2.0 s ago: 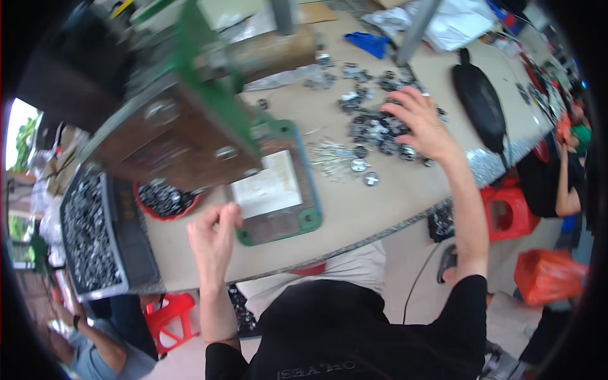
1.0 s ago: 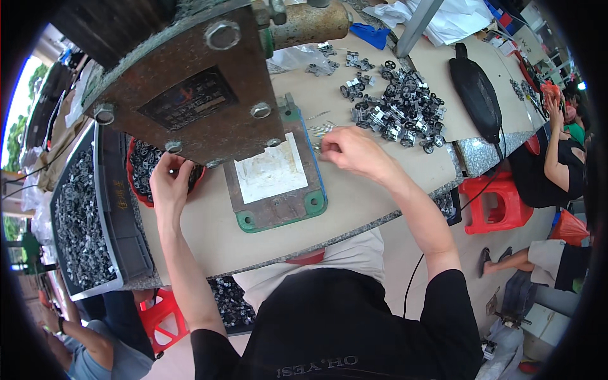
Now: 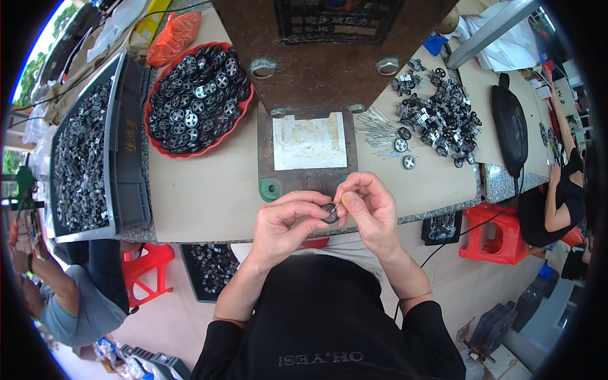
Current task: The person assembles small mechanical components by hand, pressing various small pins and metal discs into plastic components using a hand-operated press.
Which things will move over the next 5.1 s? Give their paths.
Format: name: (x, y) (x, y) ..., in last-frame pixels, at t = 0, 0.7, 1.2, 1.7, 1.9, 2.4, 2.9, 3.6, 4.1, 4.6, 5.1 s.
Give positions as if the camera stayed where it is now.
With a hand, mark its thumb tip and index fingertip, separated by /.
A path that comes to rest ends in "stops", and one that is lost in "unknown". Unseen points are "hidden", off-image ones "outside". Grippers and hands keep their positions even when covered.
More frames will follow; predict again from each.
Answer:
black and silver toy wheel: (329, 213) (318, 206) (326, 207) (319, 202) hidden hidden hidden (311, 208) stops
thin metal axle pin: (335, 206) (330, 208) (337, 207) (333, 208) (321, 205) (317, 206) (323, 209) (331, 212) (334, 212) stops
small grey plastic gearbox: (415, 80) (415, 80) (415, 80) (415, 80) (415, 80) (413, 75) (412, 136) (356, 207) stops
left hand: (321, 223)/(324, 214) (316, 218)/(316, 187) (322, 219)/(331, 193) (322, 215)/(327, 198) (311, 211)/(315, 200) (310, 210)/(312, 200) (314, 212)/(318, 203) (321, 218)/(324, 209) stops
right hand: (345, 195)/(342, 187) (346, 209)/(348, 206) (349, 209)/(349, 205) (342, 217)/(343, 207) (392, 122)/(390, 115) (415, 85)/(416, 70) (407, 148)/(396, 117) (369, 208)/(350, 181) stops

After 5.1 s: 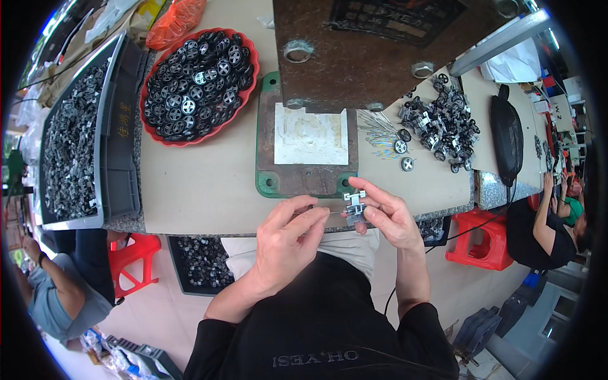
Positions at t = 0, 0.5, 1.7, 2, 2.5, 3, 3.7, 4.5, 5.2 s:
black and silver toy wheel: (309, 209) (306, 217) (317, 215) (320, 215) (321, 213) (321, 212) hidden hidden (316, 223)
small grey plastic gearbox: (355, 207) (357, 206) (341, 206) (339, 206) (338, 214) (343, 210) (341, 213) (333, 215) (328, 214)
black and silver toy wheel: (408, 164) (408, 164) (408, 164) (408, 164) (408, 164) (408, 164) (408, 164) (374, 206) (352, 214)
left hand: (319, 218)/(324, 208) (321, 220)/(326, 212) (321, 216)/(323, 203) (328, 222)/(327, 196) (329, 227)/(331, 198) (322, 219)/(326, 195) (331, 223)/(336, 199) (335, 222)/(337, 213) (335, 222)/(334, 212)
right hand: (366, 208)/(352, 179) (359, 217)/(360, 176) (340, 218)/(342, 179) (339, 217)/(342, 181) (337, 227)/(334, 181) (340, 216)/(340, 202) (338, 229)/(341, 210) (377, 212)/(369, 190) (354, 224)/(341, 203)

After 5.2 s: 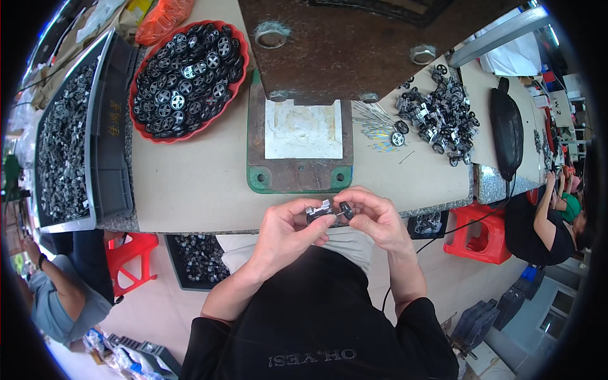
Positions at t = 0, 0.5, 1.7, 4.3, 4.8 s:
black and silver toy wheel: (310, 218) (308, 219) hidden (306, 119) (289, 167)
small grey plastic gearbox: (321, 211) (322, 212) (297, 149) (297, 110) (307, 179)
black and silver toy wheel: (347, 210) (343, 209) (308, 147) (304, 105) (311, 204)
left hand: (329, 218)/(329, 207) (326, 216)/(324, 203) (300, 159)/(295, 138) (299, 113)/(289, 103) (294, 181)/(304, 165)
right hand: (349, 220)/(336, 198) (339, 217)/(336, 206) (345, 202)/(351, 157) unknown

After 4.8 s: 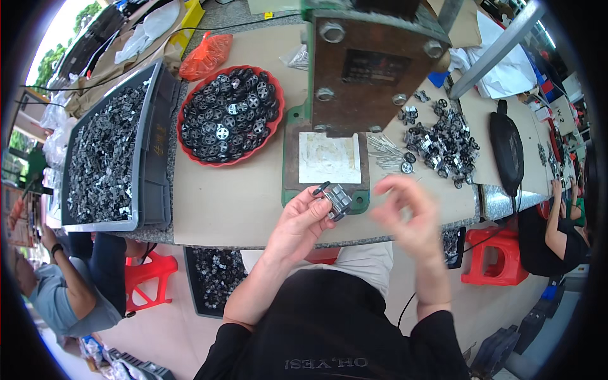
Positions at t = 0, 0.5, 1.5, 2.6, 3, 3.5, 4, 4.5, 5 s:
black and silver toy wheel: (321, 189) (333, 199) (337, 207) hidden hidden hidden hidden hidden hidden
small grey plastic gearbox: (335, 199) (348, 204) (351, 205) (475, 137) hidden hidden hidden hidden hidden
black and silver toy wheel: (339, 216) (358, 215) (366, 209) hidden hidden hidden hidden hidden hidden
black and silver toy wheel: hidden hidden hidden hidden hidden (296, 214) (331, 226) (335, 225) (335, 231)
left hand: (325, 200)/(332, 188) (337, 206)/(340, 197) (353, 217)/(350, 190) (243, 142)/(241, 131) (241, 145)/(242, 131) (284, 215)/(295, 195) (321, 230)/(331, 209) (326, 222)/(326, 222) (326, 234)/(335, 216)
right hand: (379, 205)/(390, 180) (349, 226)/(365, 206) (362, 222)/(369, 200) (468, 132)/(471, 128) (419, 170)/(422, 163) (403, 184)/(403, 182) (393, 192)/(392, 187) (350, 236)/(349, 227) (354, 234)/(354, 229)

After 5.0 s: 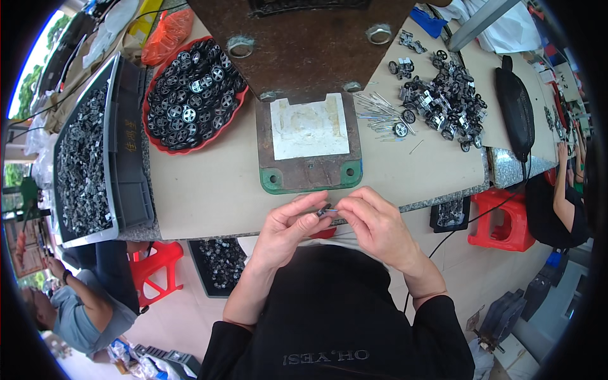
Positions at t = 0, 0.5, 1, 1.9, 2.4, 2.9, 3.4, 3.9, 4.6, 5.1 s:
black and silver toy wheel: (323, 211) (323, 213) (324, 212) hidden hidden hidden hidden (308, 223) hidden hidden
small grey plastic gearbox: (418, 47) (418, 47) (418, 47) (418, 47) (418, 47) (418, 47) (430, 41) (374, 189) (358, 208) (356, 206)
grey gearbox with two wheels: (401, 67) (401, 67) (401, 67) (401, 67) (399, 69) (420, 68) (423, 72) hidden hidden hidden
left hand: (312, 216)/(322, 193) (313, 212)/(325, 196) (318, 217)/(323, 198) (323, 217)/(326, 201) (319, 217)/(322, 208) (319, 215)/(322, 208) (316, 216)/(320, 211) (330, 213)/(332, 205) stops
right hand: (343, 213)/(344, 208) (344, 215)/(344, 210) (349, 223)/(346, 213) (337, 220)/(339, 205) (396, 60)/(402, 54) (420, 61)/(422, 60) (431, 40)/(427, 36) (383, 184)/(371, 175) (367, 201)/(354, 196) (361, 199)/(352, 188)

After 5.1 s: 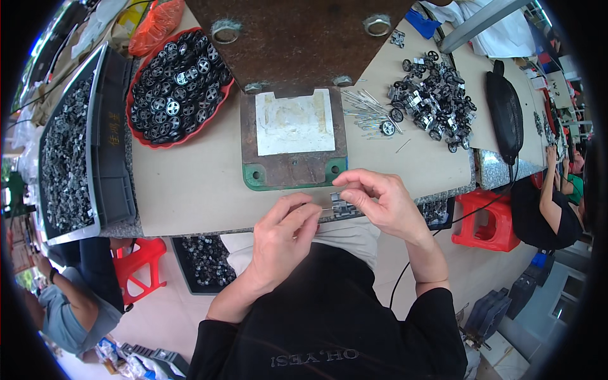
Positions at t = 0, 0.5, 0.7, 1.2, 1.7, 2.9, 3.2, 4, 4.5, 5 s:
thin metal axle pin: (326, 209) (321, 206) (323, 206) (319, 209) (314, 213) hidden hidden (339, 212) (337, 209) (336, 207)
small grey plastic gearbox: (342, 204) (334, 198) (337, 197) (331, 200) (330, 201) (319, 210) stops
black and silver toy wheel: (387, 127) (387, 127) (387, 127) (387, 127) (387, 127) (392, 126) (372, 157) (351, 204) (342, 207) (342, 206)
left hand: (315, 215)/(316, 206) (310, 211)/(312, 203) (312, 211)/(314, 203) (314, 212)/(316, 205) (310, 224)/(310, 196) (304, 210)/(309, 198) (305, 210)/(310, 197) (320, 217)/(321, 201) stops
right hand: (346, 198)/(338, 186) (340, 202)/(337, 179) (338, 209)/(334, 180) (332, 211)/(329, 182) (331, 212)/(325, 183) (388, 129)/(390, 121) (384, 151)/(380, 146) (354, 216)/(344, 193) (345, 219)/(336, 195) (341, 217)/(335, 195)

